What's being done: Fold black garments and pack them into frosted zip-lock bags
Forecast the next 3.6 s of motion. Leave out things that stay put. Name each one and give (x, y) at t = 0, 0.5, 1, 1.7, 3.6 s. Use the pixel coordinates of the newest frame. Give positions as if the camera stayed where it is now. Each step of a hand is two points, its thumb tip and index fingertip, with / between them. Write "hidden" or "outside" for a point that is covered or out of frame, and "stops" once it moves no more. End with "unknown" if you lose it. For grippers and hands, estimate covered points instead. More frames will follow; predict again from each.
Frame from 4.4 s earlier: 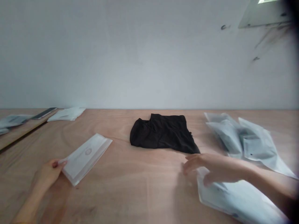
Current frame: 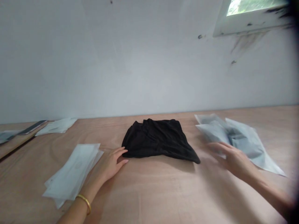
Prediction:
frosted zip-lock bag: (216, 135) (216, 135) (241, 212) outside (76, 172)
left hand: (126, 160)/(129, 152) (124, 163)/(128, 156) (145, 186)/(151, 178) outside/(163, 188) (68, 167)/(66, 162)
right hand: (210, 155)/(204, 149) (235, 172)/(229, 170) (239, 180)/(239, 179) (175, 191)/(172, 180) (190, 175)/(183, 167)

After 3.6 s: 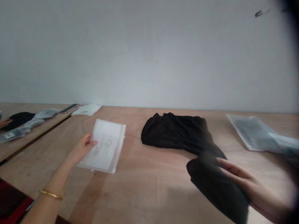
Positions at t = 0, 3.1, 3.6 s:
black garment: (217, 185) (186, 131) (186, 131)
frosted zip-lock bag: (286, 146) outside (230, 221)
left hand: (100, 140)/(97, 137) (199, 189)/(197, 177) (210, 188)/(209, 192)
right hand: (218, 169)/(207, 161) outside (204, 174)/(203, 181)

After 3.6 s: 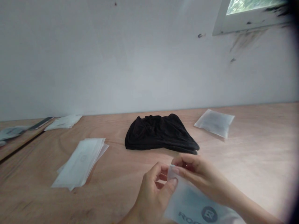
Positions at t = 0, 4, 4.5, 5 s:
frosted zip-lock bag: (215, 123) (231, 169) (187, 200) (147, 182)
left hand: (177, 179)/(178, 182) (154, 179)/(157, 183) (170, 181)/(174, 188) (130, 159)/(128, 174)
right hand: (172, 167)/(174, 174) (213, 194)/(217, 204) (169, 165)/(167, 165) (182, 174)/(181, 174)

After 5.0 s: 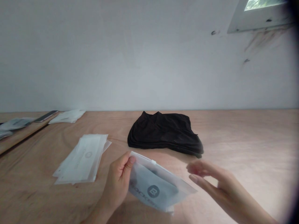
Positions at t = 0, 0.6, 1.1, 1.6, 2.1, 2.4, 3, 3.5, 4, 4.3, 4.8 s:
black garment: hidden hidden hidden hidden (175, 176) (177, 201) (172, 207) (176, 108) (162, 132) (160, 117) (161, 117)
stack of black garments: (164, 136) (164, 136) (164, 136) (164, 136) (164, 136) (164, 136) (164, 136) (164, 136) (162, 135) (160, 119) (162, 120)
frosted zip-lock bag: (156, 184) (157, 187) (168, 179) (86, 161) stops
left hand: (134, 158)/(132, 173) (135, 164)/(132, 181) (148, 171)/(141, 151) (82, 150)/(77, 144) (114, 161)/(117, 148) (179, 185)/(179, 172) outside/(163, 205) (129, 104)/(126, 103) (134, 145)/(143, 135) (139, 128)/(145, 121) (141, 124)/(144, 124)
right hand: (188, 177)/(187, 176) (184, 180)/(170, 179) (167, 180)/(164, 181) unknown

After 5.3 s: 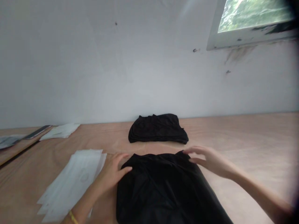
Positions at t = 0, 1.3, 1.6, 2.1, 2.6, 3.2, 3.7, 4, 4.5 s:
black garment: (166, 190) (172, 195) (166, 180) (175, 181) (164, 204) (173, 184) (161, 186) (166, 201) (166, 202)
frosted zip-lock bag: (76, 183) (76, 183) (76, 183) (76, 183) (76, 183) (76, 183) (129, 191) (134, 188) (140, 192)
left hand: (130, 173)/(132, 163) (129, 202)/(136, 194) (133, 183)/(139, 182) (153, 180)/(153, 159) (157, 186)/(162, 186) (118, 184)/(116, 178) (145, 188)/(146, 196) (147, 185)/(148, 193) (150, 189)/(151, 198)
right hand: (193, 166)/(185, 160) (217, 217)/(208, 207) (188, 184)/(178, 170) (168, 207)/(156, 199) outside (173, 176)/(169, 175) (164, 178)/(159, 170) (160, 194)/(159, 183) (167, 204)/(161, 196)

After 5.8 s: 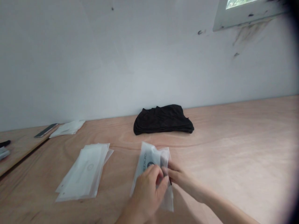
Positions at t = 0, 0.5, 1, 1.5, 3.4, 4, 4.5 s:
black garment: (163, 119) (163, 119) (163, 119) (163, 119) (175, 177) (179, 178) (178, 171)
frosted zip-lock bag: (152, 171) (150, 168) (152, 168) (169, 193) (228, 131) stops
left hand: (168, 183)/(166, 185) (154, 195)/(159, 194) (150, 198)/(164, 196) (140, 174)/(151, 177) (147, 145)/(145, 143) (139, 167)/(143, 163) (137, 171)/(143, 171)

